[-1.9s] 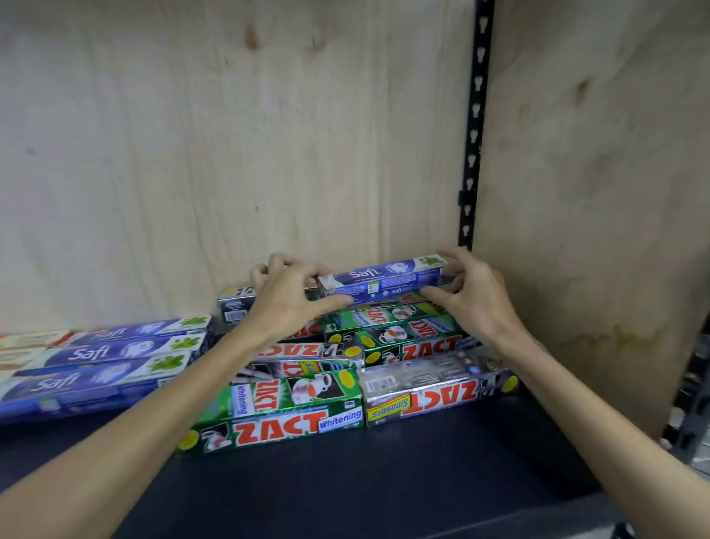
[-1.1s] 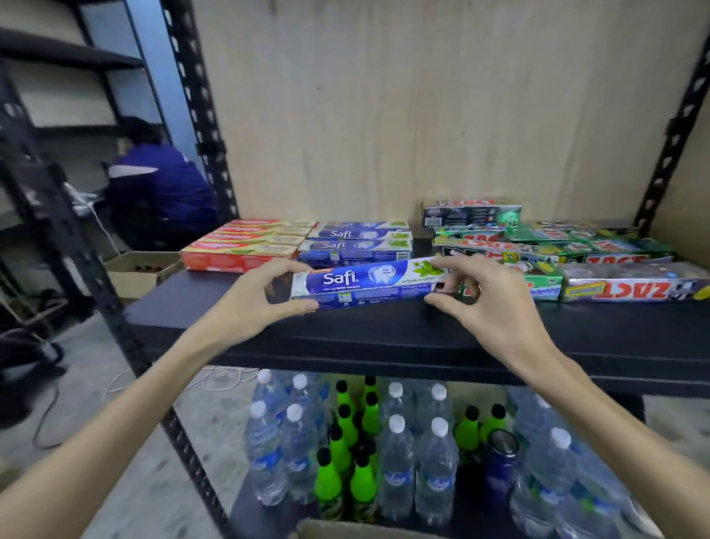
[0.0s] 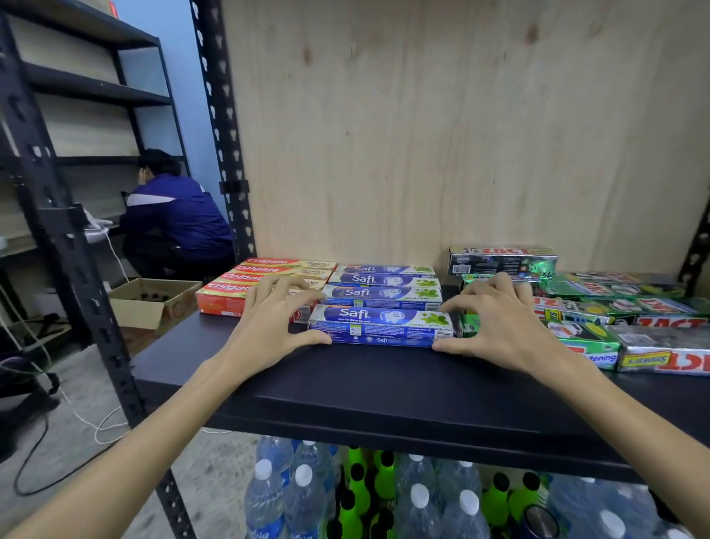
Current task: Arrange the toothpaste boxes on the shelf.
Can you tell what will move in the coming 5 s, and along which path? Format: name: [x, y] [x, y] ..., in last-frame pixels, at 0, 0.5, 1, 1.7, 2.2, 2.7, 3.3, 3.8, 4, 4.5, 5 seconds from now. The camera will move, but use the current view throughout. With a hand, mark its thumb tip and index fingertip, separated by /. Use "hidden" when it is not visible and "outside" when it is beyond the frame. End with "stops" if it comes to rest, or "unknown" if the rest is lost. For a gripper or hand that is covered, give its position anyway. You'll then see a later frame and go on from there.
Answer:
blue Safi toothpaste box: [380, 326] [378, 315] [378, 313] [378, 312] [378, 313] [385, 310] stops
silver Zact Smokers toothpaste box: [503, 261] [503, 261] [503, 261] [503, 261] [503, 261] [503, 261] [500, 259] [561, 249] [598, 277] [628, 300] [672, 311]
left hand: [330, 336]/[323, 296] [330, 323]/[314, 289] [332, 320]/[319, 287] [330, 322]/[322, 284] [337, 316]/[326, 283] [430, 278]/[415, 252] [474, 268]/[462, 251] [534, 247]/[508, 231] [565, 263]/[538, 249] [590, 295]/[557, 269] [645, 309]/[605, 275]
right hand: [431, 342]/[437, 307] [421, 328]/[439, 273] [415, 324]/[433, 283] [416, 323]/[436, 295] [422, 322]/[439, 287] [524, 276]/[543, 249] [543, 266]/[548, 250] [629, 239]/[630, 239] [674, 280]/[688, 280] [709, 317]/outside outside

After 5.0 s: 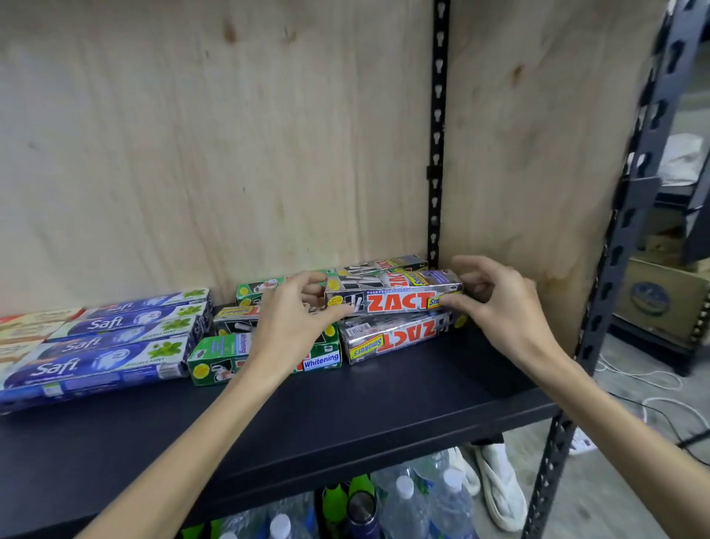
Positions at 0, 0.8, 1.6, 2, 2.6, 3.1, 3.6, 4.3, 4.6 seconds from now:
silver Zact Smokers toothpaste box: [394, 293] [417, 361] [410, 363] stops
green Zact Whitening toothpaste box: [281, 290] [281, 290] [281, 290] [290, 289] [284, 290] [266, 293] stops
silver Zact Smokers toothpaste box: [244, 318] [244, 318] [244, 318] [244, 318] [244, 318] [244, 318] [244, 318] [268, 314] [262, 303]
left hand: [355, 303]/[328, 274] [368, 385]/[340, 334] [255, 301]/[243, 281] [252, 295]/[247, 276] [252, 301]/[245, 277] [228, 306]/[221, 285] [230, 307]/[222, 289] [246, 323]/[258, 297] [234, 300]/[241, 271]
right hand: [440, 299]/[453, 261] [474, 371]/[482, 320] [369, 293]/[374, 261] [330, 279]/[336, 262] [317, 276]/[321, 254] [296, 282]/[303, 254] [293, 287]/[311, 260] [317, 315]/[316, 284] [316, 304]/[312, 275]

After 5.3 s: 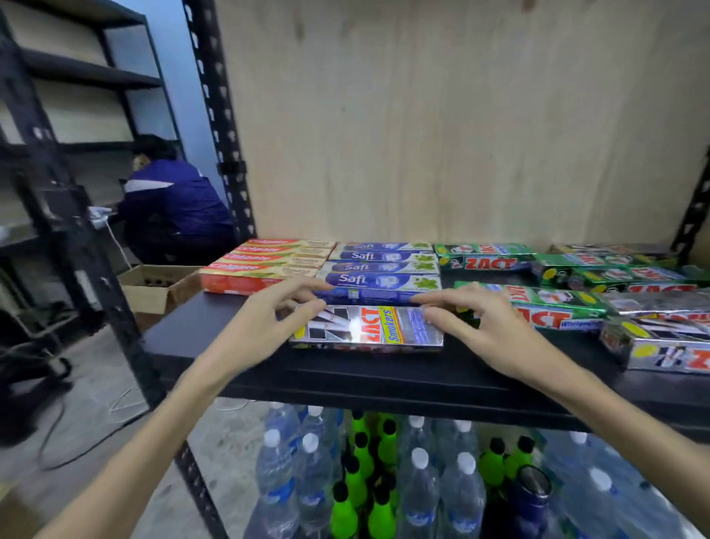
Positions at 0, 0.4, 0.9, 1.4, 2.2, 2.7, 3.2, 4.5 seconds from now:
silver Zact Smokers toothpaste box: [368, 327] [363, 329] [333, 318] [310, 320] stops
green Zact Whitening toothpaste box: [538, 306] [538, 306] [538, 306] [530, 305] [510, 287] [503, 281] [505, 281] [497, 275]
left hand: [321, 305]/[332, 288] [317, 336]/[328, 310] [329, 304]/[330, 282] [499, 308]/[498, 269] [490, 295]/[477, 264] [482, 288]/[471, 260] [485, 285]/[473, 257] [473, 276]/[461, 249]
right hand: [430, 316]/[414, 299] [412, 346]/[406, 310] [417, 320]/[418, 276] [578, 311]/[560, 273] [569, 267]/[545, 259] [566, 283]/[550, 250] [558, 281]/[543, 250] [551, 277]/[545, 248]

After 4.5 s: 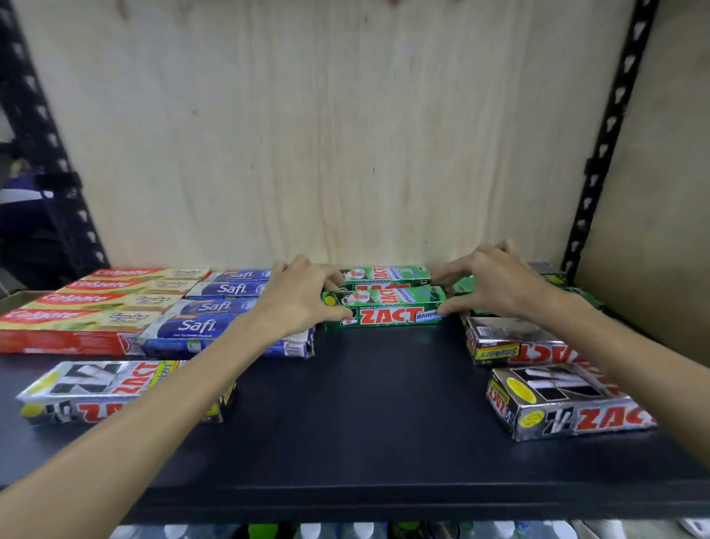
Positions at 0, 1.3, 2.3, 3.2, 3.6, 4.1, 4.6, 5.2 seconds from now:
green Zact Whitening toothpaste box: hidden [505, 285] [487, 266] [357, 449] [381, 482] [364, 472] [383, 403] [401, 337]
left hand: [353, 311]/[343, 278] [472, 285]/[459, 269] [416, 254]/[418, 228] [256, 424]/[279, 373] [314, 412]/[316, 370] [361, 438]/[363, 405] [356, 409]/[356, 341] [371, 338]/[349, 298]
right hand: [435, 309]/[432, 274] [573, 292]/[574, 266] [530, 265]/[541, 232] [439, 466]/[447, 392] outside/[463, 465] [316, 531]/[346, 499] [437, 389]/[434, 322] [453, 342]/[445, 306]

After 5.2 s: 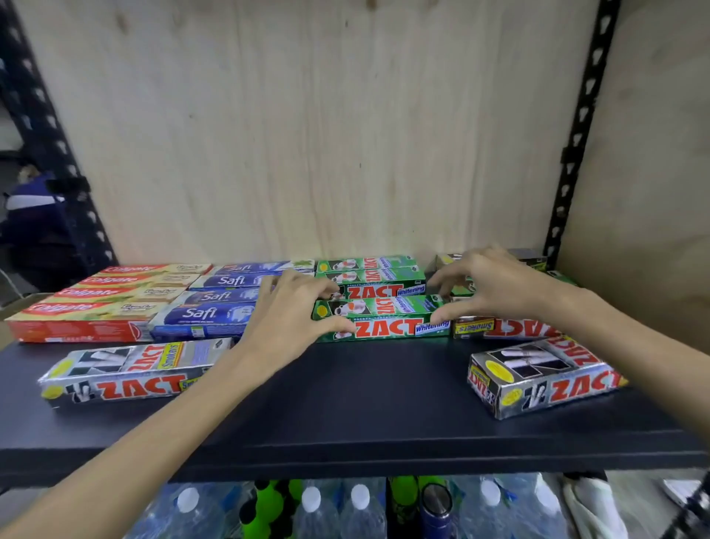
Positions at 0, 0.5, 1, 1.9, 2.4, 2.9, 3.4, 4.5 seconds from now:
green Zact Whitening toothpaste box: [383, 317] [373, 299] [371, 298] [369, 292] stops
green Zact Whitening toothpaste box: hidden hidden hidden [511, 284] [513, 270] [378, 308] [378, 326] [372, 318]
left hand: [357, 320]/[338, 285] [346, 308]/[327, 272] [343, 312]/[331, 275] [473, 284]/[451, 258] [485, 274]/[455, 240] [335, 302]/[313, 268] [345, 337]/[322, 304] [339, 328]/[322, 282]
right hand: [430, 320]/[427, 289] [414, 302]/[410, 242] [418, 297]/[426, 238] [567, 283]/[569, 258] [549, 274]/[566, 242] [428, 315]/[435, 278] [426, 332]/[428, 286] [424, 308]/[426, 280]

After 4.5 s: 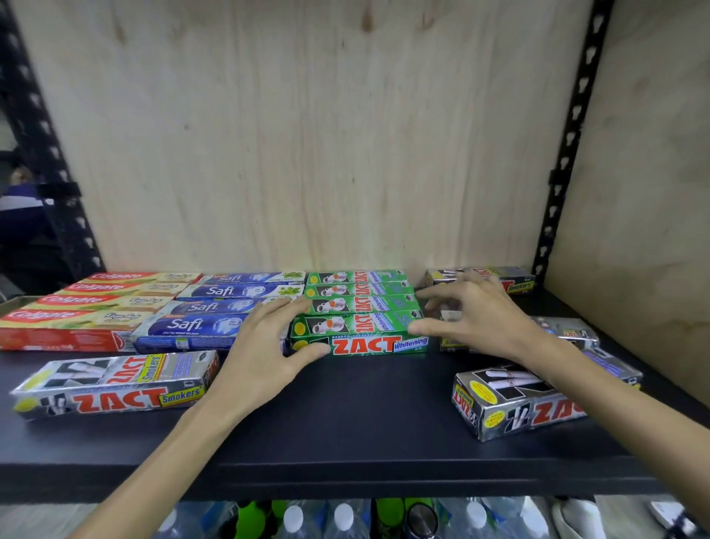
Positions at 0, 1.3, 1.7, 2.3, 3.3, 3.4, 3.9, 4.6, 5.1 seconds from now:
silver Zact Smokers toothpaste box: [480, 278] [457, 282] [471, 275] stops
silver Zact Smokers toothpaste box: [544, 332] [544, 332] [544, 332] [513, 308] [487, 302] [488, 303] [490, 296] [482, 291] [480, 289]
left hand: [326, 343]/[310, 296] [431, 283]/[417, 273] [482, 314]/[483, 301] [460, 284]/[458, 292] [465, 317]/[437, 278] [457, 322]/[434, 279] [470, 324]/[442, 286] [438, 305]/[420, 271] [441, 300]/[423, 273]
right hand: [410, 325]/[414, 296] [495, 283]/[504, 258] [514, 291]/[516, 285] [525, 319]/[519, 274] [520, 313]/[531, 270] [521, 315]/[532, 270] [523, 310]/[532, 276] [506, 306]/[516, 267] [502, 305]/[509, 262]

